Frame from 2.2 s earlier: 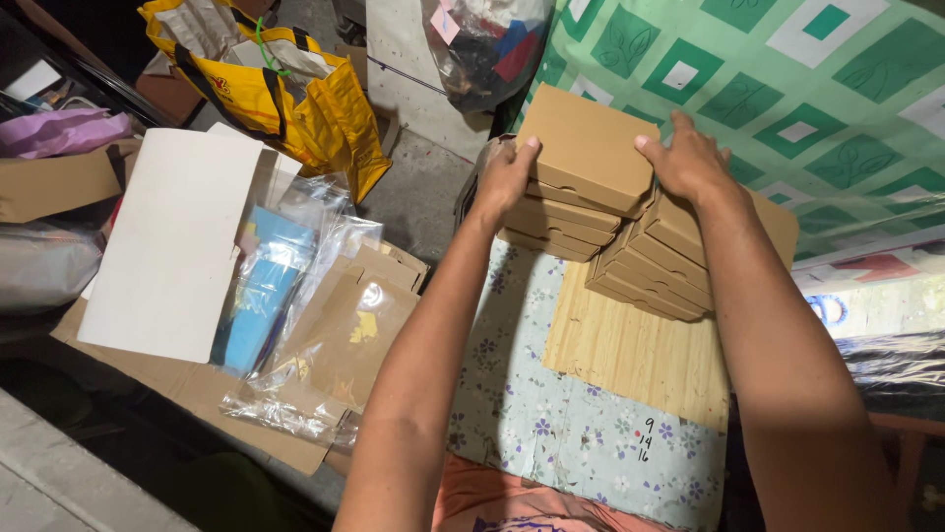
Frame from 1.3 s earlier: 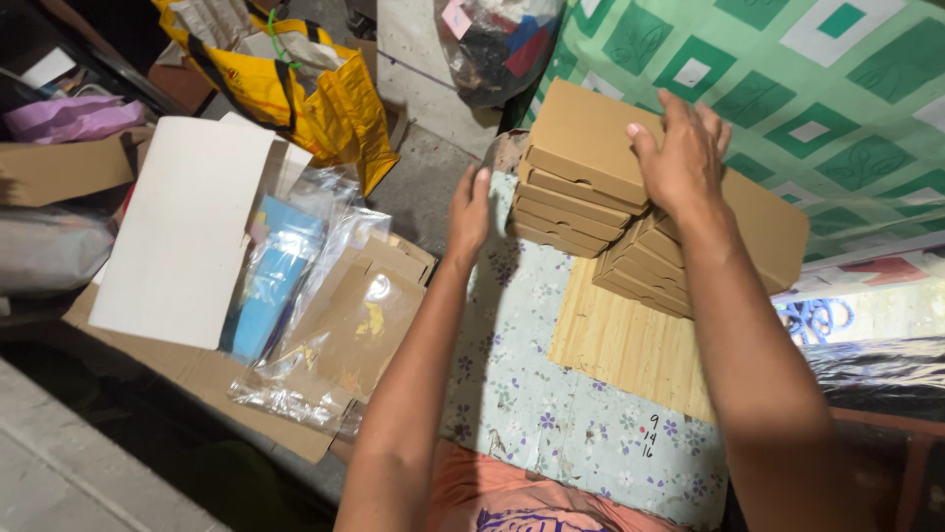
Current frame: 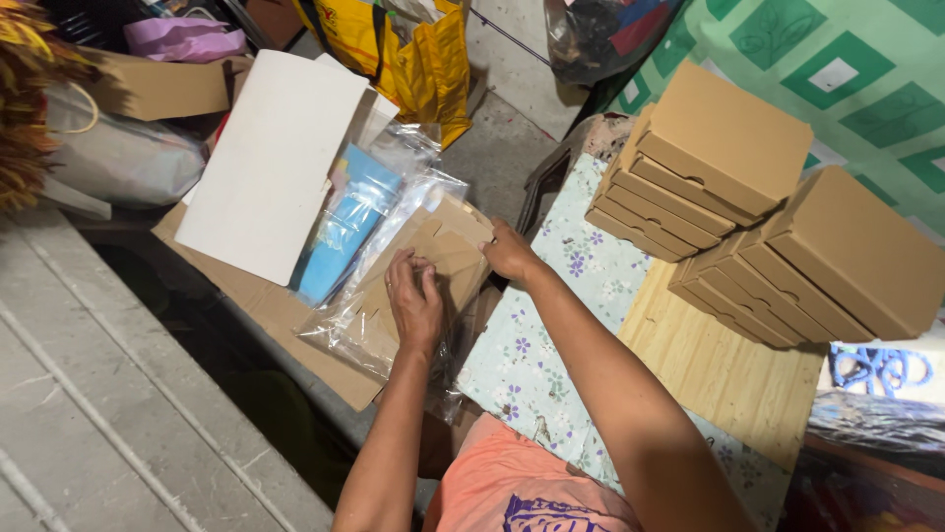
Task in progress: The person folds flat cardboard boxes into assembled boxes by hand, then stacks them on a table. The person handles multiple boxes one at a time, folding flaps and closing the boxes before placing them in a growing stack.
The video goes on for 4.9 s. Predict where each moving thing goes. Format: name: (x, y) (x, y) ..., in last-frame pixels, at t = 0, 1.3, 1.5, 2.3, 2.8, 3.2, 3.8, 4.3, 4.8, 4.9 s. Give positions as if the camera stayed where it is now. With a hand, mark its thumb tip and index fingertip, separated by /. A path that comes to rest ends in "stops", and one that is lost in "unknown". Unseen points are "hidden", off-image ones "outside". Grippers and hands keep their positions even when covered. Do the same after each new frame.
foldable brown cardboard box blank: (421, 273) (548, 205) (586, 246) (653, 359) (678, 378) (673, 381) (655, 333) (583, 309) (620, 349) (622, 351)
left hand: (428, 271)/(425, 266) (449, 283)/(435, 245) (468, 251)/(472, 238) (556, 293)/(562, 290) (591, 304)/(597, 303) (596, 305)/(602, 305) (557, 322)/(560, 311) (510, 282)/(507, 278) (543, 287)/(547, 278) (548, 285)/(551, 275)
right hand: (481, 244)/(495, 216) (672, 208)/(670, 200) (718, 274)/(717, 263) (736, 381)/(782, 358) (705, 387)/(742, 350) (706, 388)/(730, 360) (711, 429)/(727, 421) (655, 459)/(673, 435) (708, 371)/(706, 348) (708, 369)/(707, 354)

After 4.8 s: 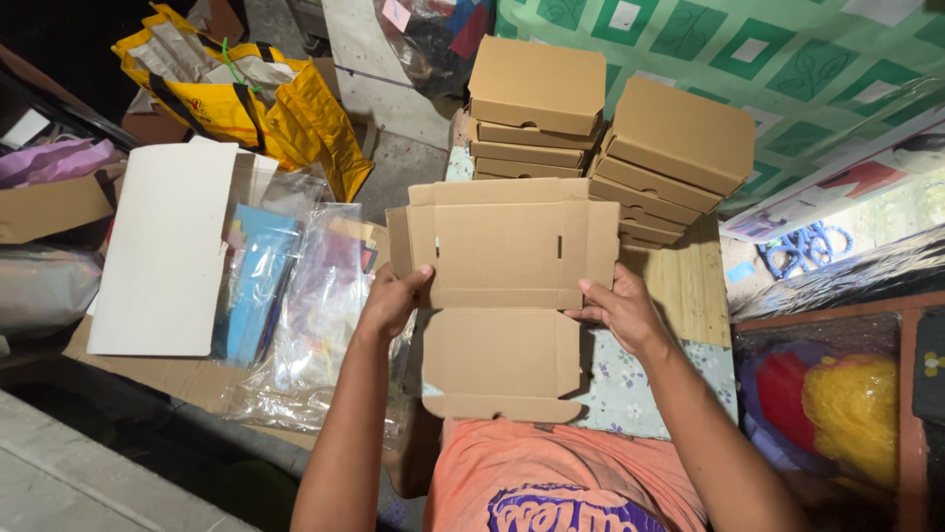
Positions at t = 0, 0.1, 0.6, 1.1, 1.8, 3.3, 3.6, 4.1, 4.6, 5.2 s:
foldable brown cardboard box blank: (502, 293) (505, 294) (535, 240) (514, 255) (521, 261) (499, 251) (513, 255) (516, 252) (511, 260) (511, 279)
left hand: (427, 267)/(432, 260) (431, 264)/(434, 256) (358, 298)/(419, 272) (424, 302)/(422, 280) (364, 290)/(425, 264) (453, 290)/(456, 275) (396, 278)/(413, 254) (432, 277)/(423, 250) (433, 280)/(434, 260) (407, 296)/(423, 243)
right hand: (585, 284)/(579, 267) (587, 284)/(583, 271) (606, 284)/(610, 267) (576, 308)/(576, 291) (580, 307)/(583, 286) (572, 282)/(563, 269) (588, 280)/(579, 266) (590, 273)/(574, 264) (584, 279)/(573, 271) (706, 220)/(617, 223)

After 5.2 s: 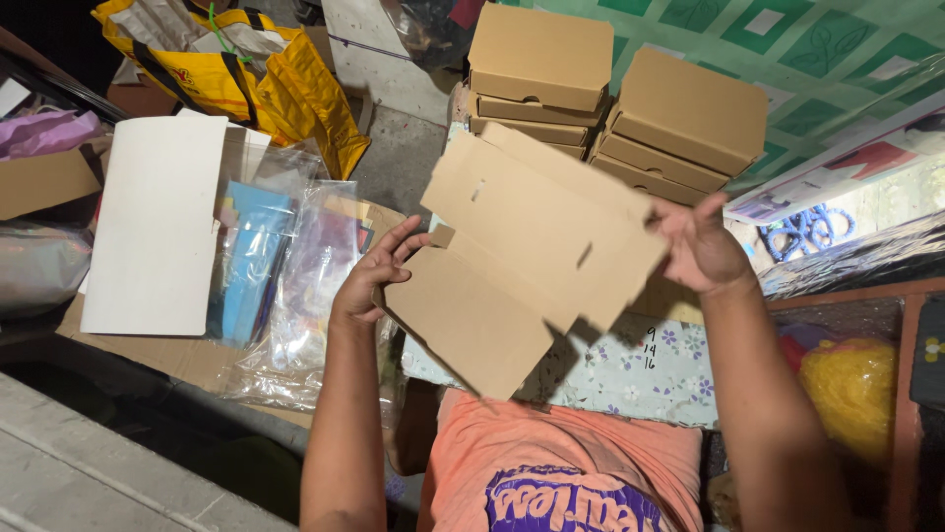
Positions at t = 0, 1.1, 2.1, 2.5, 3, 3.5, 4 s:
foldable brown cardboard box blank: (509, 259) (509, 179) (475, 242) (500, 282) (515, 254) (512, 250) (523, 256)
left hand: (404, 277)/(419, 222) (361, 275)/(433, 229) (416, 248)/(421, 244) (442, 260)/(443, 260) (393, 231)/(427, 232) (417, 252)/(442, 247) (472, 257)/(474, 235)
right hand: (711, 196)/(619, 201) (576, 220)/(573, 200) (598, 233)/(575, 213) (578, 256)/(559, 232) (592, 237)/(578, 235) (582, 240)/(572, 237) (579, 239)/(571, 239)

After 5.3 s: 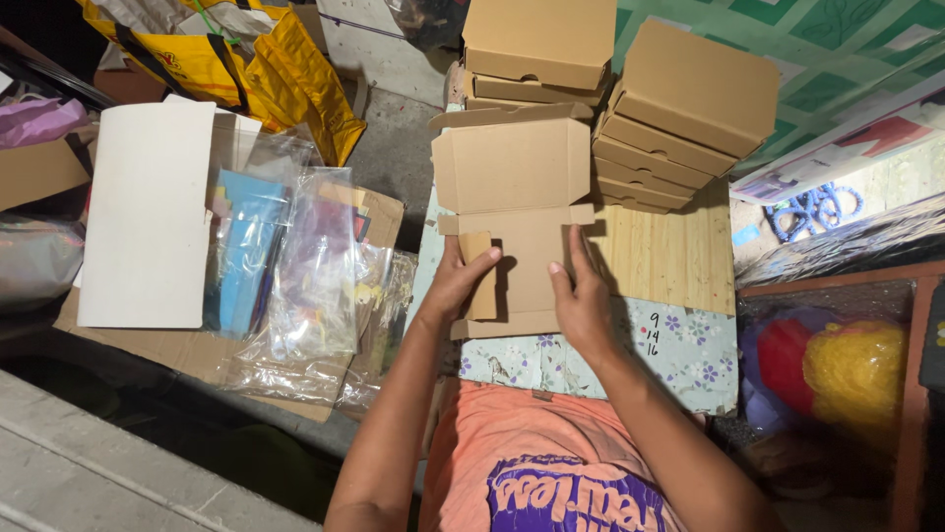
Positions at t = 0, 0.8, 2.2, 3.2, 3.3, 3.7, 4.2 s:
foldable brown cardboard box blank: (514, 225) (472, 210) (472, 208) (455, 190) (454, 190) (462, 197) (452, 192)
left hand: (498, 250)/(473, 215) (424, 233)/(435, 232) (408, 248)/(430, 236) (421, 240)/(432, 239) (419, 233)/(427, 231) (421, 245)/(435, 236) (417, 247)/(424, 244)
right hand: (552, 263)/(577, 222) (554, 316)/(571, 257) (456, 340)/(466, 323) (456, 315)/(466, 308) (470, 310)/(479, 304) (566, 248)/(582, 221) (572, 238)/(566, 230)

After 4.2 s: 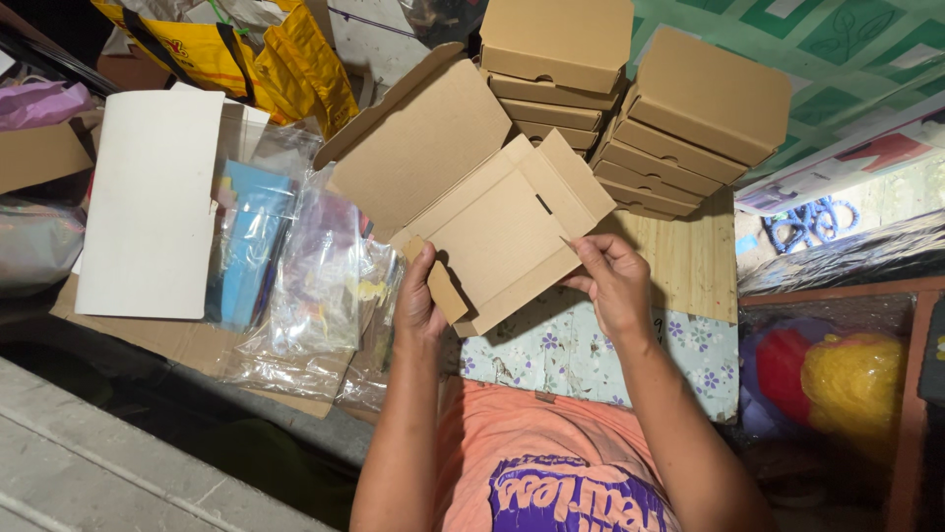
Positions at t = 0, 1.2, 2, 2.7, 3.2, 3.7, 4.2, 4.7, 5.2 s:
foldable brown cardboard box blank: (465, 192) (518, 263) (515, 246) (512, 246) (523, 277) (522, 282) (526, 282) (512, 261) (501, 253)
left hand: (427, 245)/(434, 242) (459, 253)/(472, 252) (470, 262)/(446, 237) (474, 272)/(452, 231) (468, 267)/(454, 244) (470, 263)/(441, 242) (481, 266)/(465, 236) (468, 255)/(453, 236) (452, 242)/(442, 241)
right hand: (584, 243)/(577, 235) (576, 246)/(586, 218) (584, 258)/(589, 221) (575, 245)/(566, 227) (587, 235)/(575, 227) (587, 231)/(576, 220) (592, 237)/(573, 233) (583, 243)/(573, 230) (579, 326)/(568, 239)

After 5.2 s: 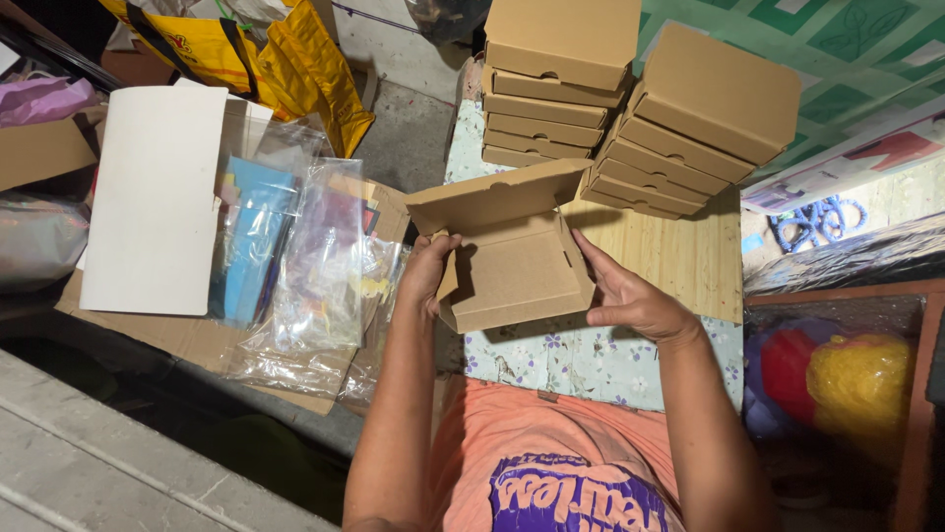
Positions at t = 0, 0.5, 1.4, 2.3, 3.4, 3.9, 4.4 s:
foldable brown cardboard box blank: (505, 248) (502, 240) (503, 227) (517, 215) (532, 253) (530, 253) (539, 253)
left hand: (455, 237)/(445, 236) (457, 234)/(453, 230) (456, 225)/(465, 223) (470, 220)/(461, 222) (491, 250)/(470, 230) (488, 240)/(477, 229) (496, 238)/(480, 223)
right hand: (584, 323)/(572, 235) (575, 303)/(576, 227) (575, 282)/(594, 256) (584, 262)/(605, 225) (589, 237)/(585, 231) (571, 244)/(573, 234) (561, 248)/(559, 243)

